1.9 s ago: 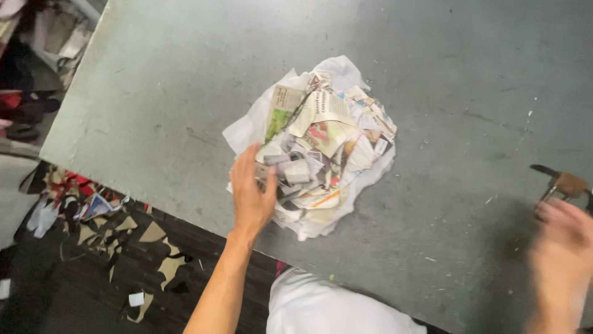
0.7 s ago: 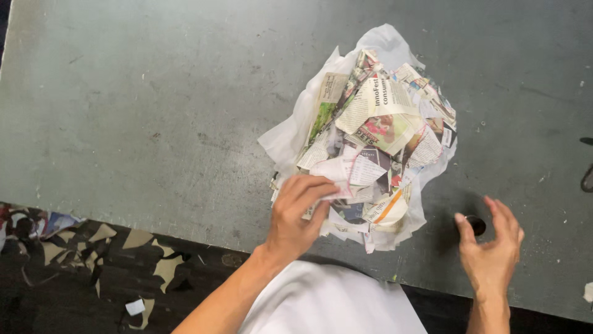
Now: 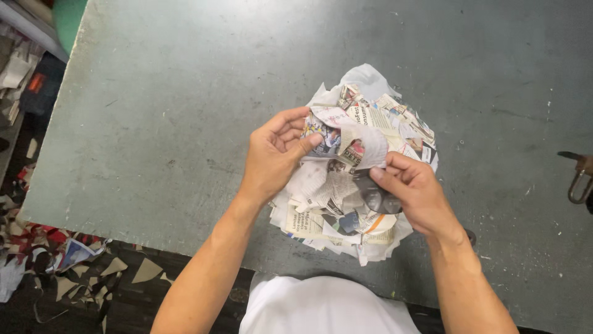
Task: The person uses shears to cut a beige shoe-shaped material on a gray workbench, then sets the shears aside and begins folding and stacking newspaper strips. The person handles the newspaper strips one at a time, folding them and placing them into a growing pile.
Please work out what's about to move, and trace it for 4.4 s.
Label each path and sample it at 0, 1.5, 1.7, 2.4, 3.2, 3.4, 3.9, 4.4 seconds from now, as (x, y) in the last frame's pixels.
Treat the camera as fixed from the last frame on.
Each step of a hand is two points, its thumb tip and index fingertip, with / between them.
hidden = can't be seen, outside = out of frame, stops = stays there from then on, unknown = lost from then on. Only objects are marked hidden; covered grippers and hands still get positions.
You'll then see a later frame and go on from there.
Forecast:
curved newspaper strip with red marks and dark end: (352, 146) (339, 219) (348, 217) (348, 215) (337, 226) (342, 231) stops
long black-and-white newspaper strip with pointed ends: hidden (317, 111) (317, 111) (317, 111) (317, 111) (317, 111) (329, 133) (340, 219)
left hand: (319, 135)/(313, 108) (302, 232)/(298, 217) (314, 232)/(311, 215) (308, 223)/(296, 203) (301, 228)/(284, 200) (304, 222)/(289, 193) (312, 191)/(316, 176) (347, 223)/(349, 206)
right hand: (375, 174)/(365, 168) (392, 197)/(391, 179) (404, 198)/(422, 170) (371, 220)/(402, 192) (365, 223)/(405, 189) (373, 172)/(388, 146) (346, 166)/(345, 156) (378, 211)/(371, 192)

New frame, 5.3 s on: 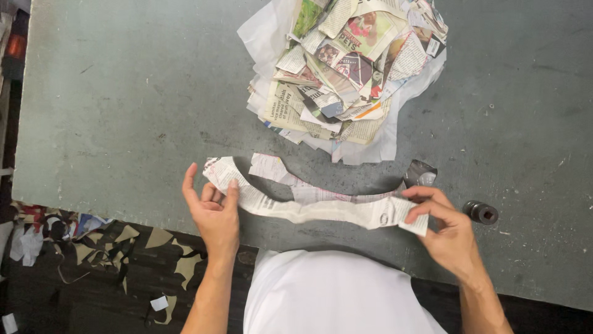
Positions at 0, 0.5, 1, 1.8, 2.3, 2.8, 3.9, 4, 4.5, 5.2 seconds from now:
long black-and-white newspaper strip with pointed ends: (320, 212) (339, 209) (347, 208) (376, 177) (353, 190) (353, 190) (454, 164) stops
newspaper strip with green leaf and purple print: (350, 71) (350, 71) (350, 71) (350, 71) (350, 71) (350, 71) (378, 142) (378, 144) (366, 157) (345, 174)
left hand: (235, 186)/(199, 166) (268, 206)/(265, 197) (264, 218)/(263, 200) (265, 214)/(270, 209) (260, 226)/(278, 200) (329, 144)/(326, 124) (339, 224)/(334, 211) (339, 221)/(337, 202) (320, 173)/(323, 171) (313, 179)/(314, 171)
right hand: (406, 225)/(406, 219) (440, 194)/(441, 183) (474, 186)/(474, 181) (526, 190)/(491, 194) (460, 184)/(464, 155) (384, 196)/(385, 180) (367, 182)/(368, 167) (367, 186)/(369, 170) (379, 204)/(376, 189) (416, 212)/(408, 193)

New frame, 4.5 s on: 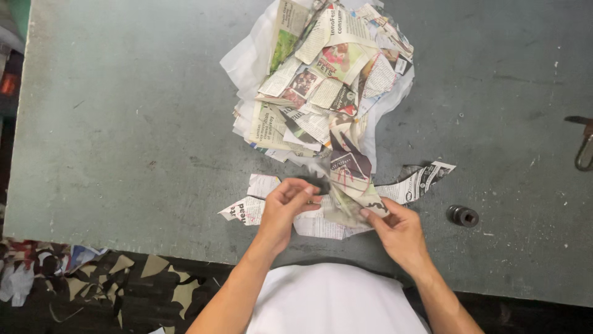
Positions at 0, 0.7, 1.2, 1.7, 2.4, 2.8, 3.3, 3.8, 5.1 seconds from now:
newspaper strip with green leaf and purple print: (350, 172) (330, 189) (352, 195) (352, 196) (341, 195) (329, 201) (326, 201) (332, 198) (350, 188)
narrow newspaper scrap with blue end: hidden (364, 223) hidden hidden (530, 187) (370, 195) (364, 202) (345, 203) hidden
newspaper strip with pink PETS picture: (337, 59) (337, 59) (337, 59) (337, 59) (337, 59) (337, 59) (337, 59) (337, 59) (349, 180)
left hand: (308, 189)/(310, 187) (301, 196)/(302, 188) (241, 208)/(238, 196) (239, 211)/(238, 200) (238, 217)/(236, 203) (232, 217)/(230, 205) (243, 210)/(237, 197) (317, 210)/(314, 203) (281, 230)/(288, 224)
right hand: (366, 215)/(363, 202) (401, 221)/(392, 204) (474, 201)/(453, 188) (472, 200)/(456, 187) (542, 187)/(543, 178) (391, 193)/(386, 184) (379, 207)/(370, 199) (353, 203)/(349, 189) (369, 166)/(350, 153)

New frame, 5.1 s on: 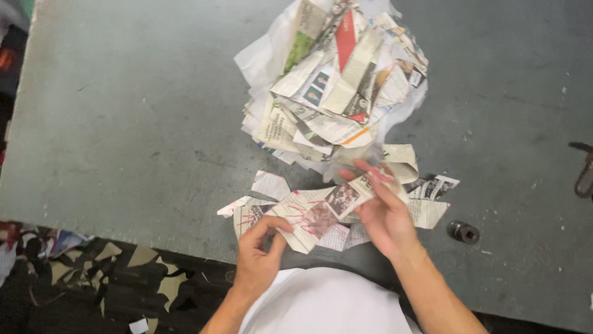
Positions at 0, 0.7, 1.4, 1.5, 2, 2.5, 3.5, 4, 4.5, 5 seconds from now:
newspaper strip with pink PETS picture: (357, 190) (363, 210) (324, 220) (324, 219) (322, 224) (442, 199) stops
newspaper strip with gray photo and text: (357, 74) (357, 74) (357, 74) (357, 74) (357, 74) (357, 74) (352, 75) (325, 127) (323, 202) (323, 216)
left hand: (283, 235)/(290, 229) (268, 233)/(266, 217) (234, 226)/(242, 211) (233, 226)/(241, 211) (226, 226)/(235, 210) (268, 220)/(260, 200) (307, 206)/(289, 172) (304, 184)/(305, 165) (296, 173)/(290, 144) (263, 213)/(237, 182)
right hand: (378, 177)/(359, 162) (462, 194)/(455, 181) (432, 213)/(427, 212) (436, 214)/(432, 211) (460, 230)/(440, 217) (404, 232)/(410, 208) (351, 124)/(352, 105) (350, 173)/(337, 161) (368, 264)/(354, 260) (408, 232)/(397, 224)

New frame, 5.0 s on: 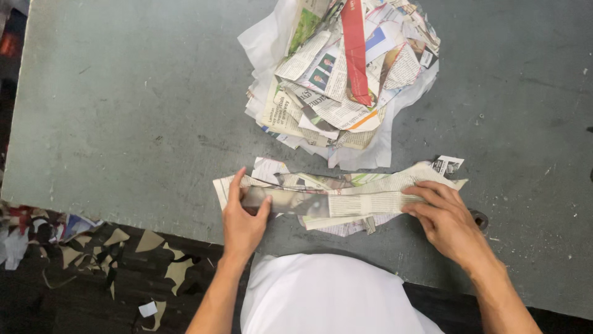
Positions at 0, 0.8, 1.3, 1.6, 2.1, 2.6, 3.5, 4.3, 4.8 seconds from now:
newspaper strip with gray photo and text: (329, 202) (343, 203) stops
red newspaper strip: (355, 54) (372, 41) (395, 67) (373, 139) (365, 204) (369, 208) (353, 226) (331, 205) (321, 215)
left hand: (268, 199)/(242, 168) (342, 188)/(337, 160) (322, 174)/(315, 150) (350, 153)/(358, 145) (349, 231)/(349, 228) (300, 235)/(297, 236) (263, 222)/(261, 225) (240, 205)/(239, 200) (227, 208)/(221, 201)
right hand: (415, 220)/(404, 211) (360, 80)/(370, 64) (378, 101)/(379, 102) (359, 187)/(354, 184) (376, 178)/(361, 169) (420, 180)/(424, 167) (466, 212)/(455, 199) (430, 227)/(439, 225) (440, 222)/(423, 207)

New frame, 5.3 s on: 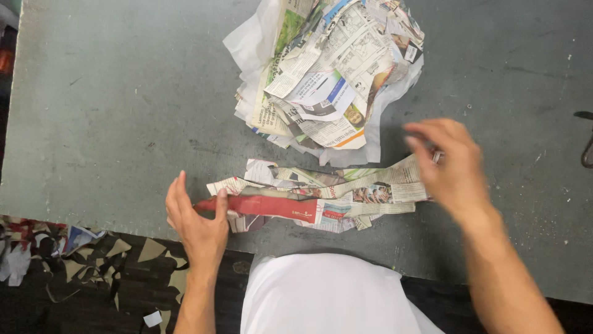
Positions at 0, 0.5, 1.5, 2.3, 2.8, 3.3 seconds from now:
white paper strip with two portraits: (323, 96) (320, 116) (363, 169) (333, 189) (341, 176) (341, 190)
left hand: (225, 193)/(182, 172) (313, 160)/(338, 153) (322, 151)/(303, 141) (217, 199)/(218, 196) (204, 190)/(196, 181) (202, 207)/(194, 198)
right hand: (410, 143)/(407, 129) (342, 133)/(341, 119) (404, 180)/(402, 170) (456, 189)/(452, 183) (489, 179)/(483, 166) (476, 179)/(479, 162)

